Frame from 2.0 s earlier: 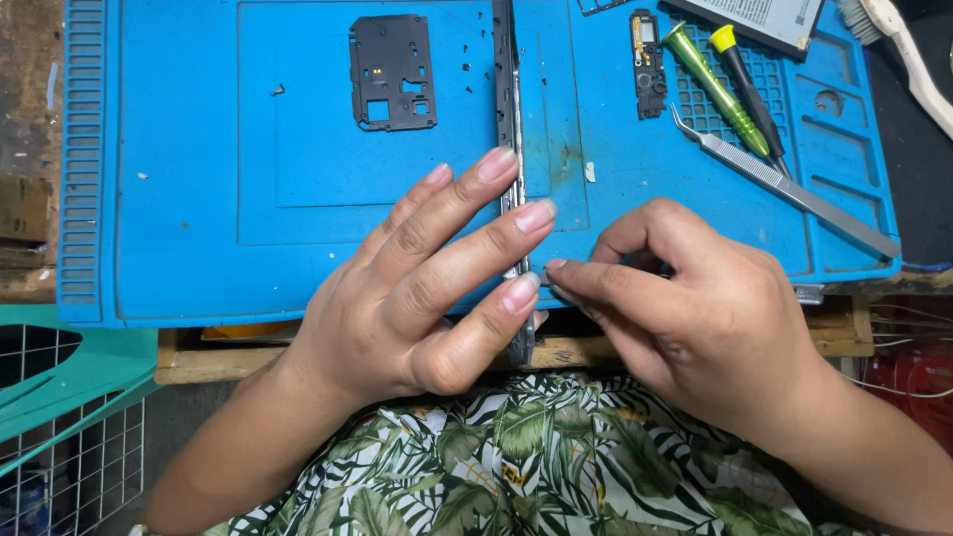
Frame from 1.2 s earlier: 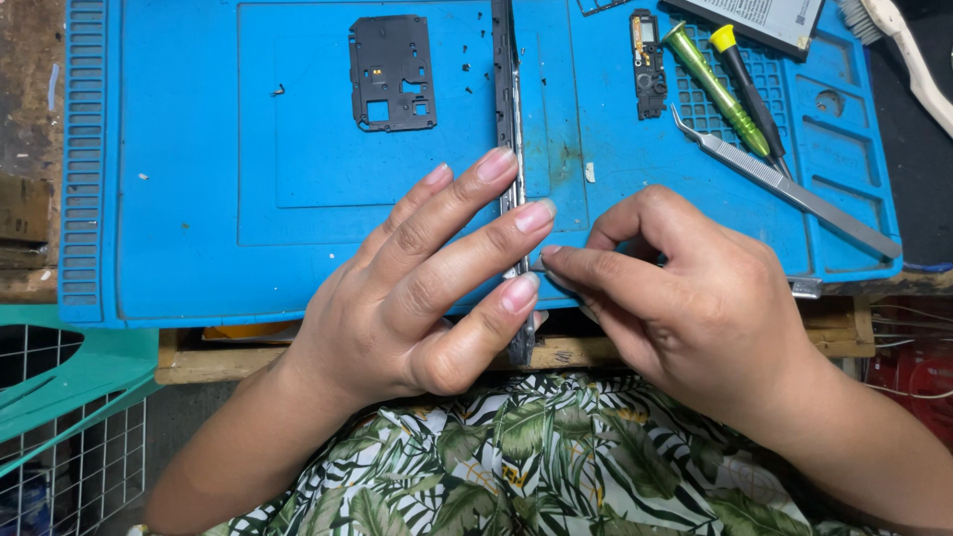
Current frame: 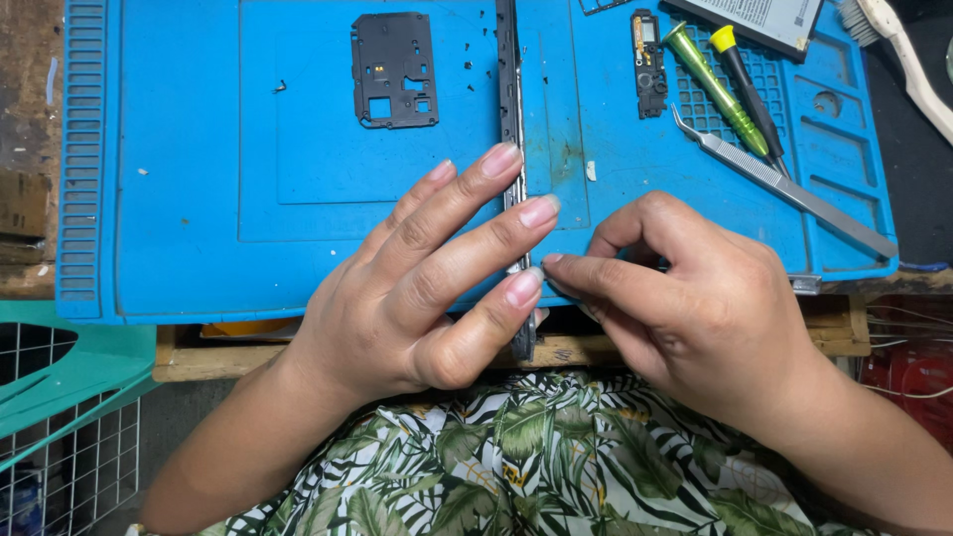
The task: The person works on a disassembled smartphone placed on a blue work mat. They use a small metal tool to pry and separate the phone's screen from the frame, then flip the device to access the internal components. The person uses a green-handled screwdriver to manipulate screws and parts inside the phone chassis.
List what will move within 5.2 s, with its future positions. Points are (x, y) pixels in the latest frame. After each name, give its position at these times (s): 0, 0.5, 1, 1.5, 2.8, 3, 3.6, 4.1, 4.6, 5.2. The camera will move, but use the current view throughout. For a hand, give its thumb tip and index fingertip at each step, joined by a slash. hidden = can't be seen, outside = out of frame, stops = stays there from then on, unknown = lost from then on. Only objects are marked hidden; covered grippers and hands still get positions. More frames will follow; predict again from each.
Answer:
left hand: (534, 286)/(518, 286) (536, 293)/(520, 286) (535, 291)/(520, 289) (533, 291)/(517, 288) (560, 332)/(525, 283) (560, 332)/(542, 269) (549, 333)/(548, 275) (550, 337)/(549, 275) (550, 334)/(545, 276) (545, 325)/(540, 281)
right hand: (589, 292)/(553, 264) (595, 315)/(554, 292) (600, 316)/(554, 290) (607, 316)/(553, 291) (587, 326)/(556, 303) (594, 309)/(556, 278) (581, 288)/(564, 262) (580, 292)/(559, 266) (587, 308)/(554, 277) (588, 319)/(556, 286)

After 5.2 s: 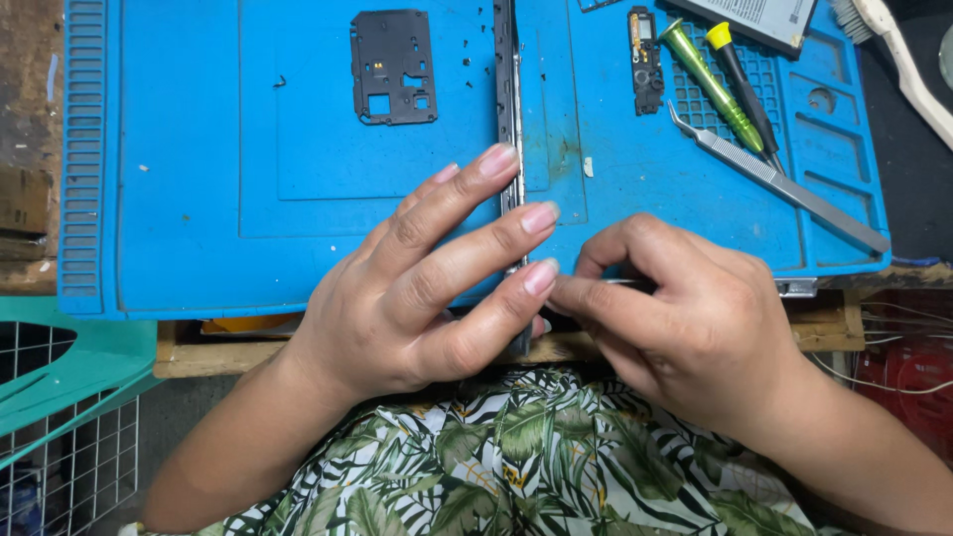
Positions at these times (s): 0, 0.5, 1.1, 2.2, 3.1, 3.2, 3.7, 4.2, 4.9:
silver metal utility knife: (789, 287) (781, 290) (785, 279) (778, 293) (778, 324) (775, 319) (779, 316) (772, 315) (785, 310)
left hand: (543, 322)/(539, 278) (529, 304)/(533, 298) (531, 308)/(530, 306) (514, 305)/(524, 315) (515, 309)/(525, 324) (517, 309)/(527, 320) (520, 308)/(527, 320) (518, 310)/(528, 321) (507, 315)/(528, 327)
right hand: (586, 316)/(554, 283) (573, 323)/(557, 300) (576, 322)/(560, 295) (586, 330)/(557, 310) (585, 343)/(562, 312) (588, 341)/(559, 311) (590, 330)/(557, 298) (586, 336)/(559, 302) (572, 328)/(565, 291)

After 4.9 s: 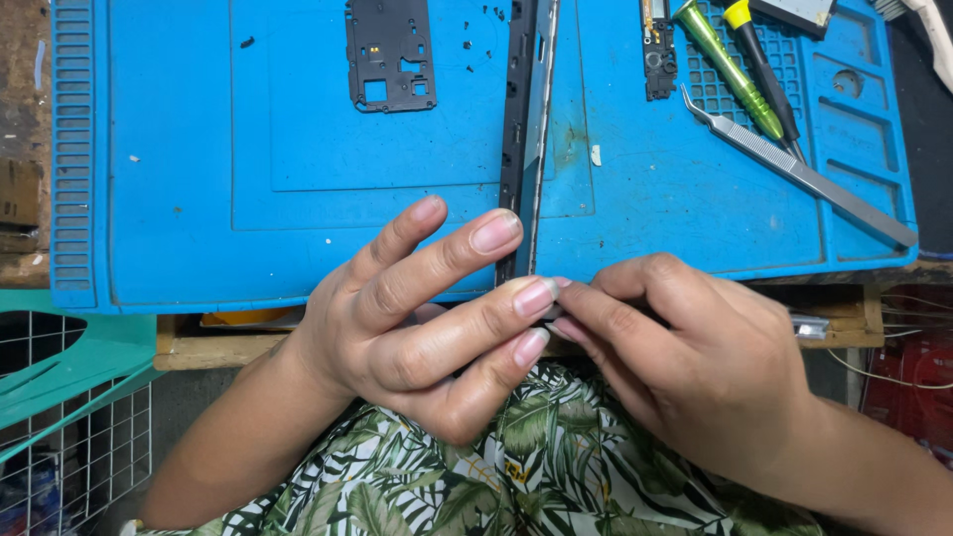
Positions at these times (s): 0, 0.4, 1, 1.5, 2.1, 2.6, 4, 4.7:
black smartphone frame: (521, 176) (519, 177) (522, 178) (523, 178) (524, 181) (523, 181) (505, 176) (497, 176)
silver metal utility knife: (804, 326) (794, 333) (800, 331) (796, 338) (794, 334) (795, 340) (837, 242) (799, 236)
left hand: (500, 323)/(520, 343) (501, 324)/(520, 343) (501, 323)/(520, 346) (500, 316)/(520, 344) (499, 321)/(524, 352) (501, 322)/(520, 351) (518, 325)/(516, 320) (530, 329)/(534, 274)
right hand: (571, 332)/(563, 295) (574, 334)/(552, 295) (580, 333)/(559, 298) (589, 346)/(549, 300) (586, 336)/(557, 300) (589, 361)/(551, 309) (597, 225)/(563, 187) (571, 228)/(539, 191)

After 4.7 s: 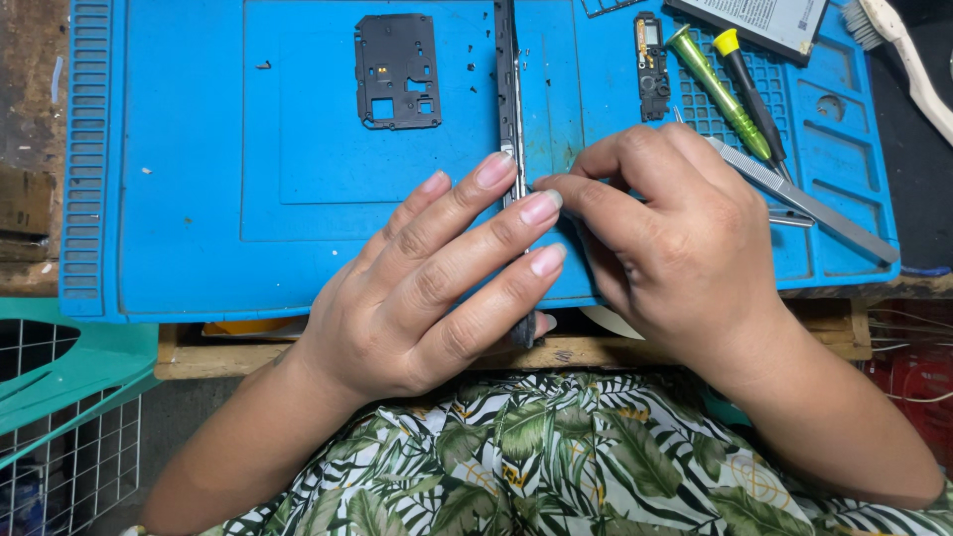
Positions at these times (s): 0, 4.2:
black smartphone frame: (512, 167) (483, 199)
silver metal utility knife: (786, 217) (825, 93)
left hand: (540, 315)/(547, 254) (532, 365)/(511, 300)

